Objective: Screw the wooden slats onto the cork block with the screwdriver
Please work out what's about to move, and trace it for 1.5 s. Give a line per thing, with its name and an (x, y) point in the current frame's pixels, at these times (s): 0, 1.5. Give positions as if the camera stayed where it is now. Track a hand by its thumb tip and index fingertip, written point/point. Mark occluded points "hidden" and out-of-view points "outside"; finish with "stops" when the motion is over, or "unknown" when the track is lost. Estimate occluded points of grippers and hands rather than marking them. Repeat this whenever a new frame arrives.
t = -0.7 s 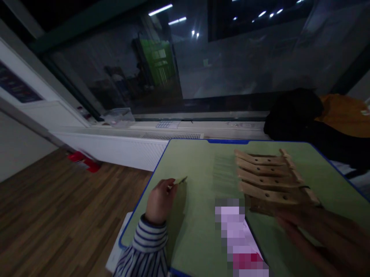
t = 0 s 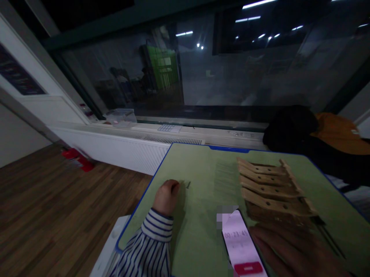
left hand: (180, 185)/(181, 187) (243, 197)/(240, 187)
right hand: (275, 247)/(252, 240) (320, 218)/(313, 207)

